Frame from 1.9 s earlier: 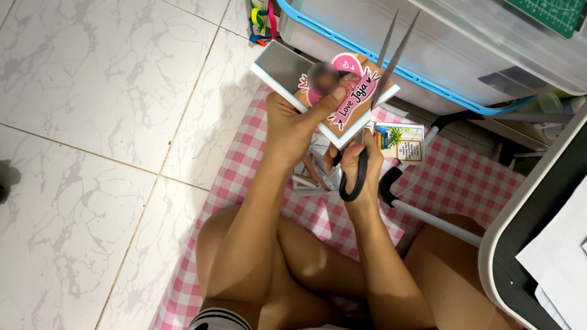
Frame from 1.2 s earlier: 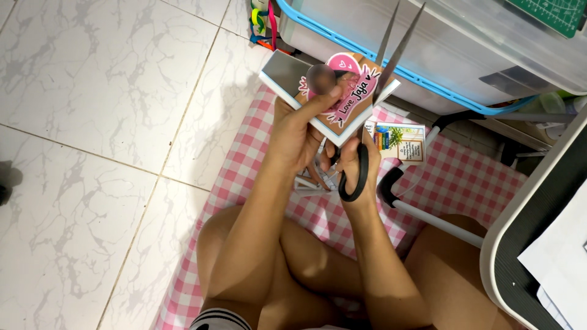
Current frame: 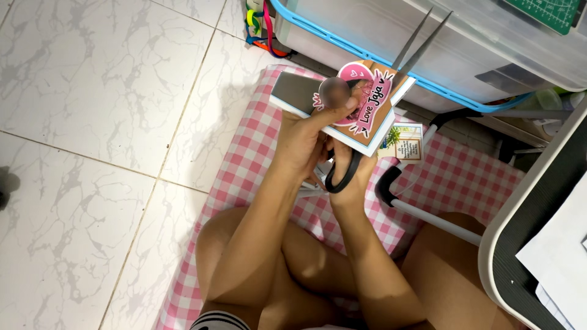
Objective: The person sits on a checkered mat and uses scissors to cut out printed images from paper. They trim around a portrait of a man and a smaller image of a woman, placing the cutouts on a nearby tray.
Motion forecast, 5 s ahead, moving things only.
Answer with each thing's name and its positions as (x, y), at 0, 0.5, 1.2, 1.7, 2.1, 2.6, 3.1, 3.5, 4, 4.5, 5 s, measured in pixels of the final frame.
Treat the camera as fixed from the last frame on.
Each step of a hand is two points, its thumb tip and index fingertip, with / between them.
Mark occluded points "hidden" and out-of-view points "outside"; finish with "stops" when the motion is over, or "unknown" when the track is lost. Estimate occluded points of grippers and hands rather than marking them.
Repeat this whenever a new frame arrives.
printed sheet with pink heart portrait: (340, 96) (322, 78) (315, 70) (311, 69) (307, 68) (316, 60) (327, 57) stops
black-handled scissors: (380, 103) (361, 116) (360, 113) (356, 115) (353, 120) (357, 120) (356, 120) (352, 122) (343, 128) stops
left hand: (350, 104)/(349, 104) (328, 86)/(336, 77) (324, 77)/(330, 77) (320, 77)/(323, 76) (315, 78)/(315, 75) (321, 97)/(317, 75) (324, 88)/(319, 77) (318, 85)/(309, 64) (311, 80)/(301, 55) stops
right hand: (338, 134)/(331, 135) (334, 140)/(334, 143) (357, 145)/(331, 144) (355, 147)/(336, 149) (349, 154)/(338, 156) (351, 150)/(344, 155) (351, 150)/(340, 153) (351, 153)/(342, 158) (346, 164)/(343, 167) (343, 167)/(345, 169) (342, 168)/(346, 170)

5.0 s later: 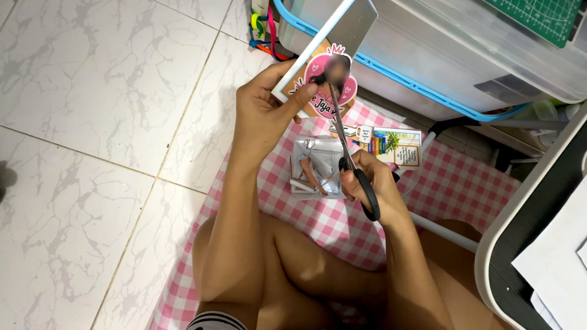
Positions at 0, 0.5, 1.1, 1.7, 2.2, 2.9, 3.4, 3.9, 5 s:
printed sheet with pink heart portrait: (333, 67) (334, 65) (331, 84) (330, 86) (344, 90) (339, 72) (346, 66) (347, 65) (342, 69)
black-handled scissors: (342, 136) (346, 135) (371, 129) (369, 127) (378, 121) (373, 124) (366, 127) (365, 125) (343, 138)
left hand: (313, 87)/(306, 63) (314, 87)/(309, 76) (338, 113)/(334, 96) (340, 118)/(339, 104) (357, 117)/(355, 118) (345, 102)/(342, 89) (332, 88)/(325, 83) (332, 89)/(327, 85) (309, 75)/(300, 57)
right hand: (344, 173)/(347, 175) (349, 173)/(345, 175) (378, 163)/(345, 160) (372, 164)/(345, 158) (371, 151)/(343, 151) (368, 156)/(348, 155) (364, 164)/(344, 157) (365, 158)/(344, 155) (351, 180)/(345, 177)

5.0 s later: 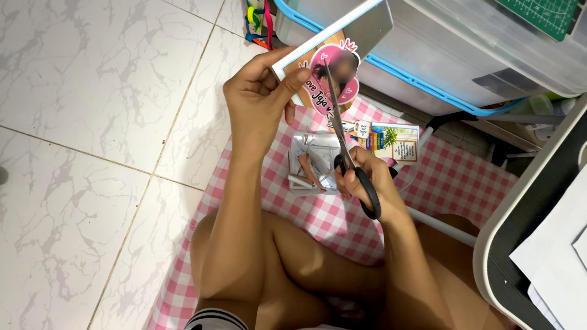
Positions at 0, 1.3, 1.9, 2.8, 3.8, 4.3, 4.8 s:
printed sheet with pink heart portrait: (339, 63) (340, 75) (341, 60) (330, 72) (333, 73) (336, 76) (329, 69)
black-handled scissors: (340, 134) (335, 140) (357, 132) (362, 121) (368, 115) (370, 115) (362, 119)
left hand: (306, 70)/(296, 51) (307, 75)/(299, 51) (316, 88)/(310, 74) (340, 94)/(344, 81) (348, 94)/(348, 88) (350, 99)/(351, 88) (335, 91)/(335, 80)
right hand: (348, 176)/(342, 173) (343, 177)/(341, 175) (370, 168)/(349, 168) (370, 160)/(337, 156) (366, 156)/(337, 150) (373, 154)/(339, 146) (365, 163)/(344, 152)

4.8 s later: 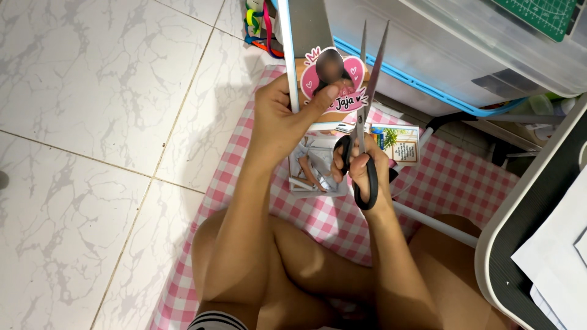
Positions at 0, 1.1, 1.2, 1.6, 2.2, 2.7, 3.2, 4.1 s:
printed sheet with pink heart portrait: (327, 69) (331, 70) (331, 70) (331, 66) (339, 55) (343, 57) (344, 54) (352, 53)
black-handled scissors: (360, 118) (363, 118) (364, 117) (363, 115) (364, 118) (362, 119) (354, 123) (347, 125)
left hand: (334, 91)/(333, 80) (337, 91)/(338, 80) (339, 91)/(341, 78) (336, 88)/(337, 76) (331, 91)/(319, 68) (333, 94)/(319, 72) (321, 79)/(302, 51) (328, 92)/(318, 51)

